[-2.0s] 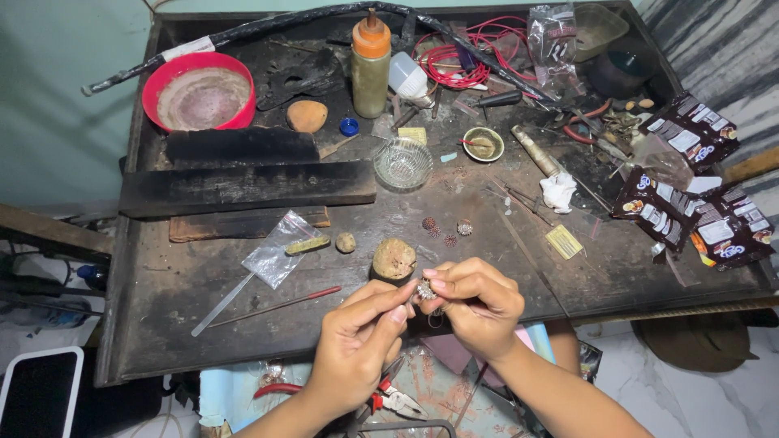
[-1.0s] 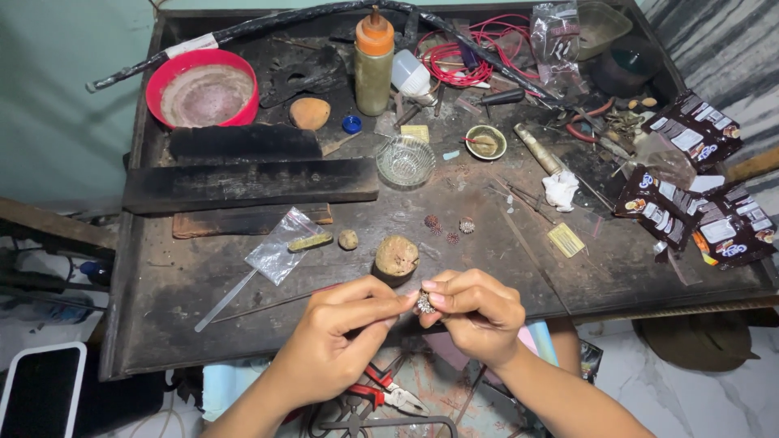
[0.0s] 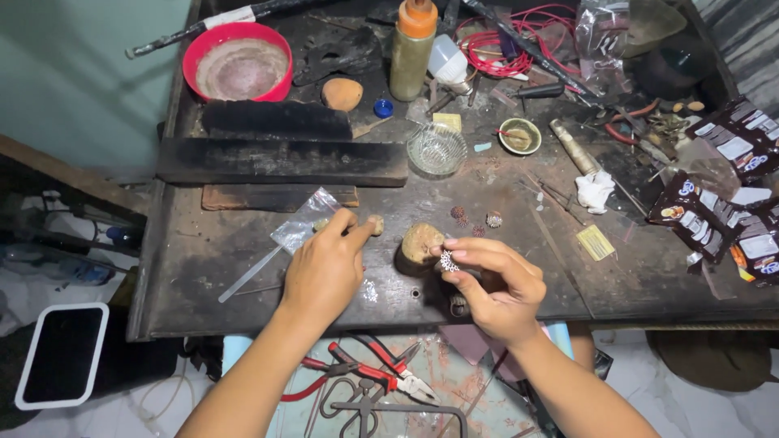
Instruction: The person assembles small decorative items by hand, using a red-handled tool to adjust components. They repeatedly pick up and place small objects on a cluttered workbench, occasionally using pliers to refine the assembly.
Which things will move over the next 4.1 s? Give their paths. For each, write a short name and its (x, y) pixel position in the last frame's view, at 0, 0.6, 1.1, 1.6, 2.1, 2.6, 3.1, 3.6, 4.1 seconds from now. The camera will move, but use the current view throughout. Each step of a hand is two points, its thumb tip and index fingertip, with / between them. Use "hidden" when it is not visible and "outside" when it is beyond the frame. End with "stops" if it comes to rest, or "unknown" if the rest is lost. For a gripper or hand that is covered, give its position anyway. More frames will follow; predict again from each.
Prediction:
left hand: (354, 245)/(373, 230) (351, 305)/(363, 285) (352, 302)/(359, 286) (346, 302)/(355, 282) (344, 301)/(351, 281) (343, 298)/(351, 281) (344, 301)/(351, 280) (387, 280)/(401, 262) (416, 289)/(431, 268)

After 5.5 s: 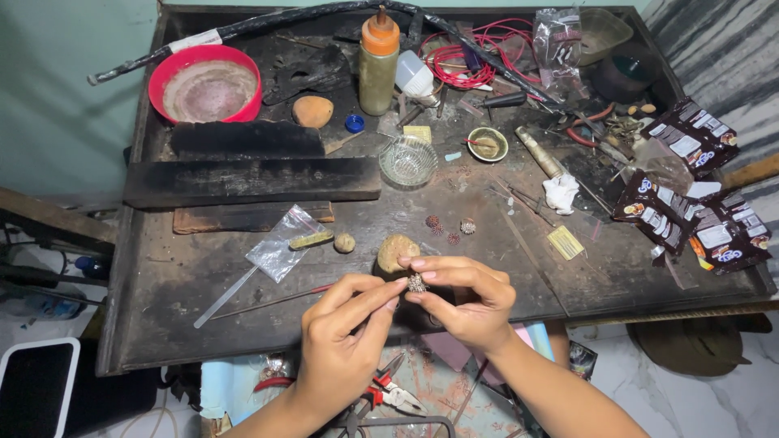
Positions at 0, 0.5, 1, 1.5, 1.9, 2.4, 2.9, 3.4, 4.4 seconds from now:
right hand: (410, 296)/(425, 281) (409, 296)/(425, 283) (409, 297)/(427, 286) (411, 300)/(427, 288) (413, 299)/(427, 288) (413, 301)/(427, 290) (411, 298)/(422, 289) (410, 294)/(420, 280) (432, 294)/(423, 279)

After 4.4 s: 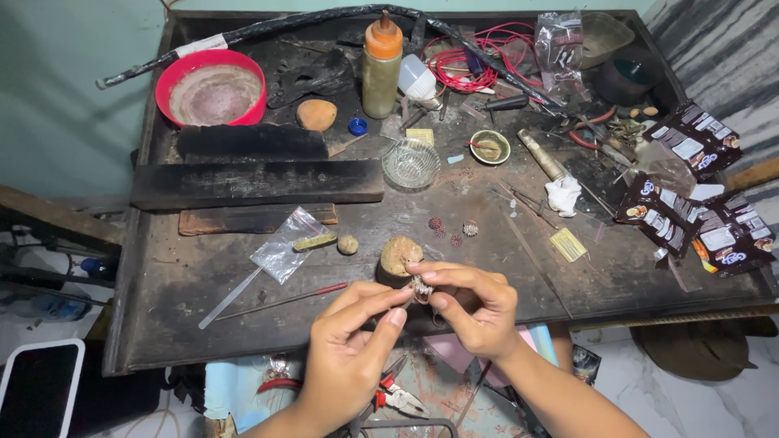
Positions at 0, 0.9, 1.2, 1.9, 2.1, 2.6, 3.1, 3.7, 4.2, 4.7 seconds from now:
left hand: (401, 313)/(413, 295) (399, 314)/(413, 298) (401, 315)/(412, 298) (398, 307)/(409, 296) (397, 306)/(407, 296) (398, 306)/(410, 297) (403, 312)/(414, 295) (399, 311)/(411, 279) (403, 314)/(414, 283) (407, 317)/(424, 294)
right hand: (434, 296)/(425, 281) (424, 308)/(432, 293) (422, 307)/(432, 283) (417, 302)/(431, 296) (415, 301)/(430, 299) (413, 302)/(430, 301) (421, 300)/(425, 279) (437, 289)/(424, 267) (431, 288)/(428, 282) (445, 288)/(434, 293)

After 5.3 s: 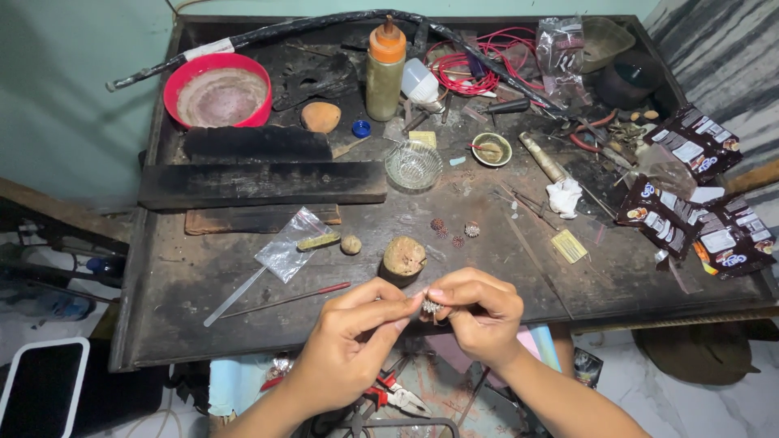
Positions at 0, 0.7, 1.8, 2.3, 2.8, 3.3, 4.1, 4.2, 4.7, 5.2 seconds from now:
small spiky jeweled metal ornament: (431, 305) (427, 285) (423, 272) stops
left hand: (402, 316)/(427, 303) (328, 261)/(348, 244) (322, 267)/(338, 251) (327, 278)/(345, 250) (331, 333)/(344, 312) (334, 334)/(344, 316) (327, 334)/(336, 313) stops
right hand: (441, 291)/(433, 299) (429, 292)/(430, 276) (423, 282)/(425, 265) (423, 280)/(426, 262) (424, 285)/(426, 268) (424, 283)/(426, 266) (424, 282)/(426, 265) (424, 282)/(426, 266) (422, 283)/(427, 267) (420, 289)/(428, 265)

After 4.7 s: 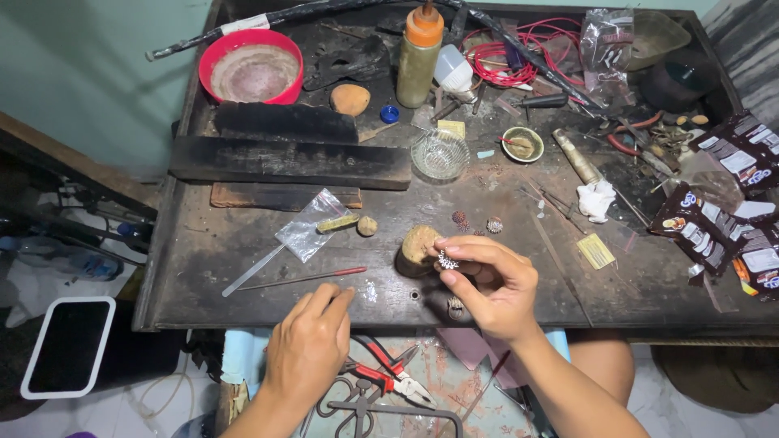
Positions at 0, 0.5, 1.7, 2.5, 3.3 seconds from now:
left hand: (344, 310)/(351, 292) (344, 311)/(350, 291) (412, 283)/(428, 267) stops
right hand: (442, 271)/(448, 255) (439, 277)/(450, 254) (435, 280)/(445, 258) stops

